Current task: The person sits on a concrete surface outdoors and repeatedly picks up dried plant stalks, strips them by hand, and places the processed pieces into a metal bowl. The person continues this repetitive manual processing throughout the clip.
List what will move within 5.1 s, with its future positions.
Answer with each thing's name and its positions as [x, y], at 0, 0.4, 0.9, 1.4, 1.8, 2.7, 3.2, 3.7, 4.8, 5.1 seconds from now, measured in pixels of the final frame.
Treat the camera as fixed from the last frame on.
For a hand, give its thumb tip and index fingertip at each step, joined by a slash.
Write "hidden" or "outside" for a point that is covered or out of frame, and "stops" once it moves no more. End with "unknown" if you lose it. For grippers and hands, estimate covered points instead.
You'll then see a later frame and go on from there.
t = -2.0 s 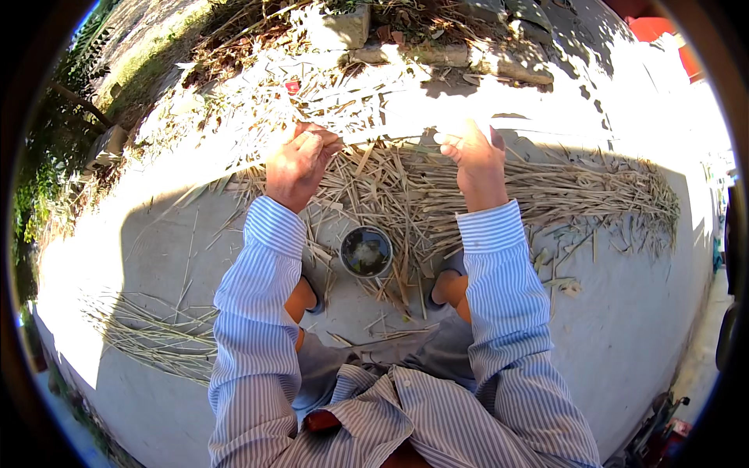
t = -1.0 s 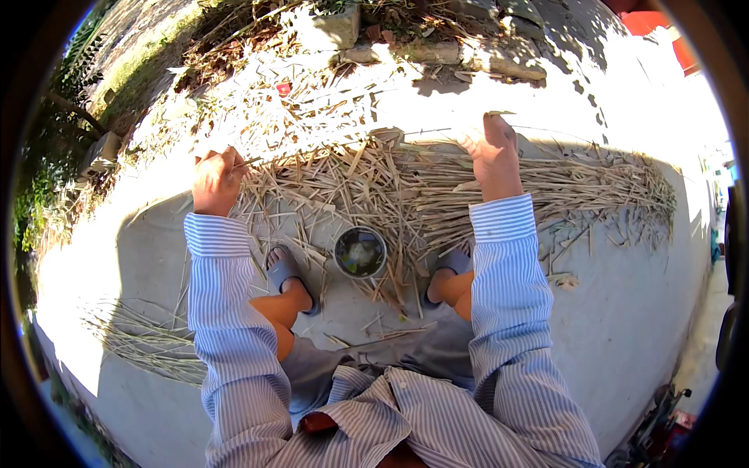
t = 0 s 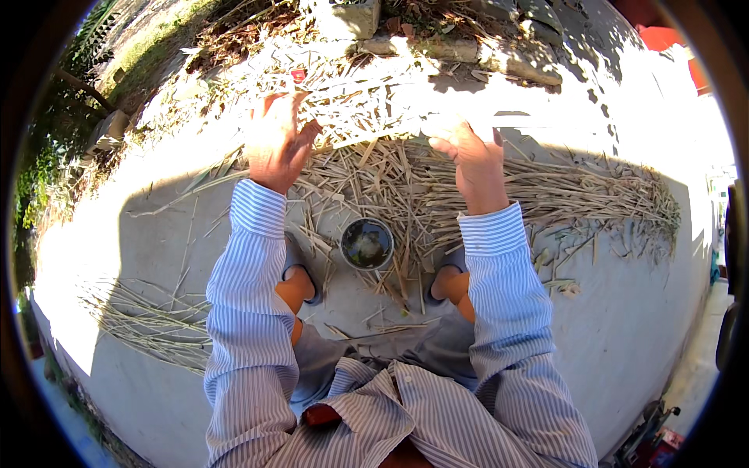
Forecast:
long thin dried plant stalk: [339, 140] [349, 132] [352, 125] [370, 124] [369, 136] [345, 135] [336, 133] [334, 129] [327, 141] [326, 144]
left hand: [316, 118]/[305, 102] [286, 144]/[280, 140] [351, 135]/[346, 123] [381, 129]/[375, 123] [338, 91]/[335, 90] [257, 99]/[254, 96] [319, 143]/[308, 138] [320, 129]/[316, 128] [331, 153]/[323, 137] [339, 148]/[336, 144]
right hand: [453, 115]/[445, 107] [501, 113]/[465, 104] [456, 110]/[445, 102] [452, 115]/[439, 108] [447, 123]/[437, 121] [464, 116]/[457, 108] [477, 114]/[467, 110] [476, 102]/[461, 96] [452, 114]/[445, 105] [461, 114]/[452, 104]

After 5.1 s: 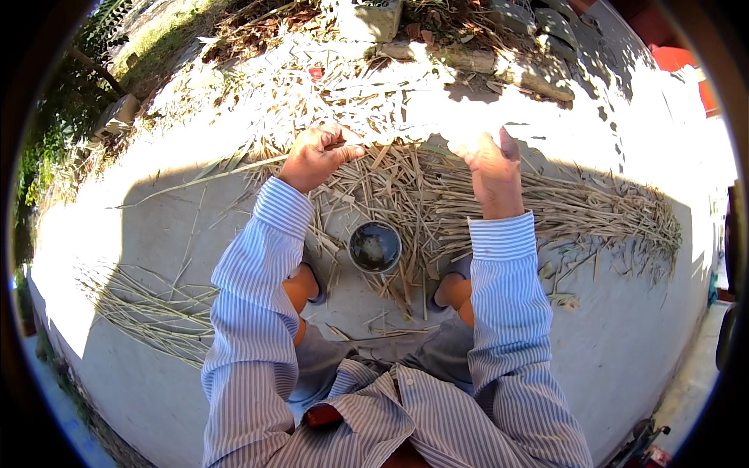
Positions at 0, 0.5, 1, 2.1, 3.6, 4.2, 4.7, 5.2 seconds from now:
long thin dried plant stalk: [349, 144] [347, 139] [356, 133] [376, 120] [351, 126] [354, 139] [353, 145] [363, 146]
left hand: [362, 149]/[358, 145] [325, 132]/[315, 116] [304, 97]/[304, 93] [360, 126]/[352, 121] [355, 130]/[350, 120] [384, 142]/[376, 132] [383, 139]/[376, 130] [390, 145]/[381, 135]
right hand: [484, 126]/[476, 115] [494, 125]/[485, 114] [494, 122]/[487, 112] [464, 131]/[460, 118] [464, 125]/[459, 118] [441, 124]/[434, 117] [462, 119]/[453, 111] [467, 130]/[461, 120]

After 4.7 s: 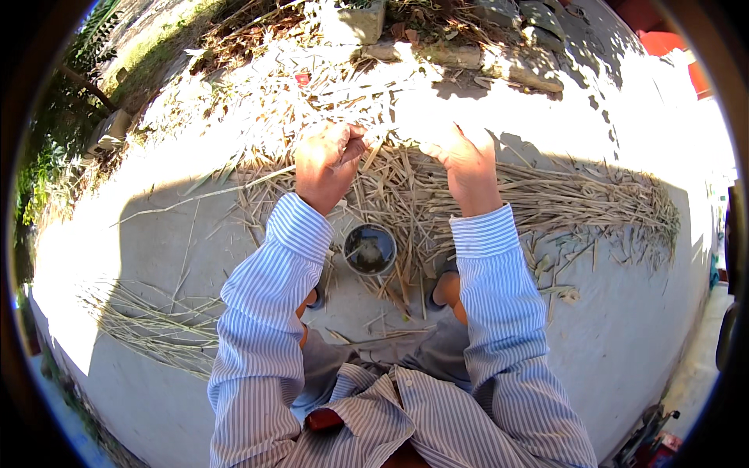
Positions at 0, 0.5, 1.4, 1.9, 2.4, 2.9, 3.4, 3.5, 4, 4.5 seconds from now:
long thin dried plant stalk: [339, 150] [349, 149] [365, 152] [352, 148] [357, 147] [366, 137] [343, 153] [344, 152] [352, 151] [275, 196]
left hand: [369, 142]/[361, 133] [377, 147]/[367, 138] [380, 136]/[373, 125] [384, 153]/[375, 142] [386, 147]/[382, 141] [291, 88]/[277, 91] [361, 147]/[354, 144] [365, 151]/[357, 149] [386, 146]/[382, 148] [379, 132]/[371, 137]
right hand: [448, 117]/[438, 109] [453, 127]/[447, 118] [427, 131]/[423, 122] [432, 127]/[424, 119] [443, 126]/[431, 121] [456, 124]/[449, 115] [452, 119]/[443, 114] [452, 121]/[443, 114] [451, 122]/[440, 116] [445, 131]/[442, 135]

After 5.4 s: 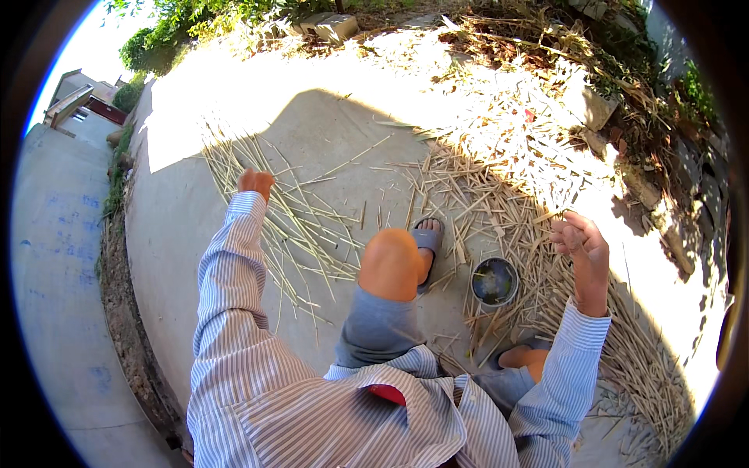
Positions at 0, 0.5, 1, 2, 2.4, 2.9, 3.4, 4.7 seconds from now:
long dried plant stalk with tan husk: hidden hidden hidden hidden [613, 360] [673, 342] [653, 287] [611, 233]
left hand: [270, 181]/[269, 180] [374, 216]/[370, 204] [513, 250]/[518, 239] [519, 290]/[514, 280] [520, 287]/[531, 278] [645, 287]/[659, 256] [547, 146]/[542, 143] [564, 154]/[554, 147]
right hand: [570, 226]/[568, 215] [508, 422]/[514, 419] [630, 416]/[629, 407] [614, 333]/[616, 334] [615, 352]/[615, 358] [673, 323]/[665, 313] [663, 288]/[656, 279] [616, 234]/[606, 233]

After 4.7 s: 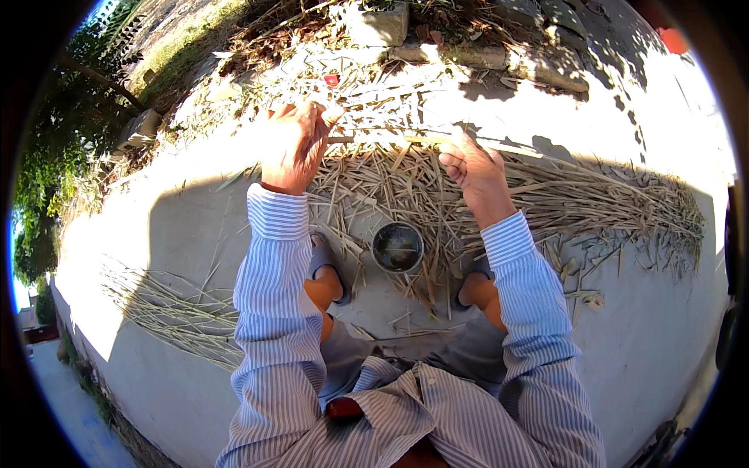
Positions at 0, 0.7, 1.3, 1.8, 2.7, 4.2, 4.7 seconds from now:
long dried plant stalk with tan husk: [451, 142] [482, 140] [445, 145] [437, 140] [445, 133] [465, 128] [451, 137]
left hand: [335, 116]/[323, 118] [384, 149]/[379, 132] [412, 155]/[403, 139] [339, 114]/[322, 104] [345, 128]/[333, 126] [406, 130]/[400, 128] [412, 136]/[398, 145]
right hand: [462, 134]/[452, 140] [496, 135]/[485, 131] [479, 141]/[471, 132] [493, 138]/[487, 127] [526, 130]/[522, 120] [472, 130]/[466, 135] [468, 129]/[459, 135]

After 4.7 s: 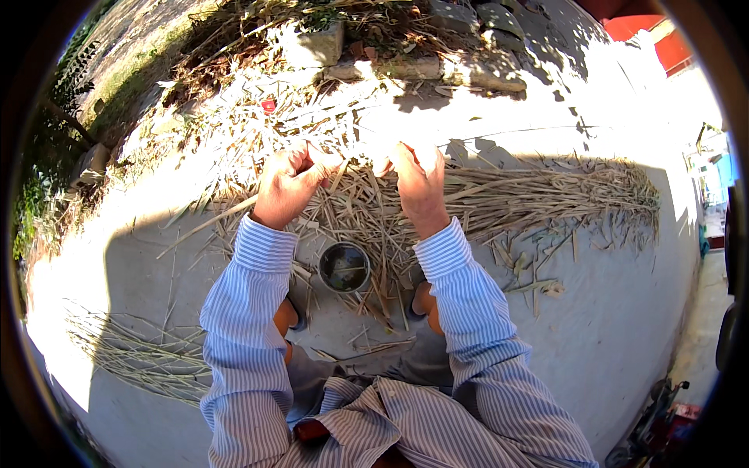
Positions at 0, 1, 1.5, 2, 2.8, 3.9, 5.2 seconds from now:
long dried plant stalk with tan husk: [374, 156] [347, 165] [353, 158] [338, 160] [387, 147] [354, 157] [339, 155]
left hand: [336, 160]/[324, 170] [318, 172]/[304, 183] [317, 158]/[306, 149] [259, 177]/[248, 167] [323, 158]/[317, 150] [340, 168]/[336, 164] [314, 157]/[315, 146]
right hand: [391, 145]/[383, 152] [360, 164]/[357, 169] [441, 127]/[441, 131] [482, 122]/[479, 125] [428, 135]/[423, 125] [398, 151]/[391, 138] [448, 130]/[437, 131]

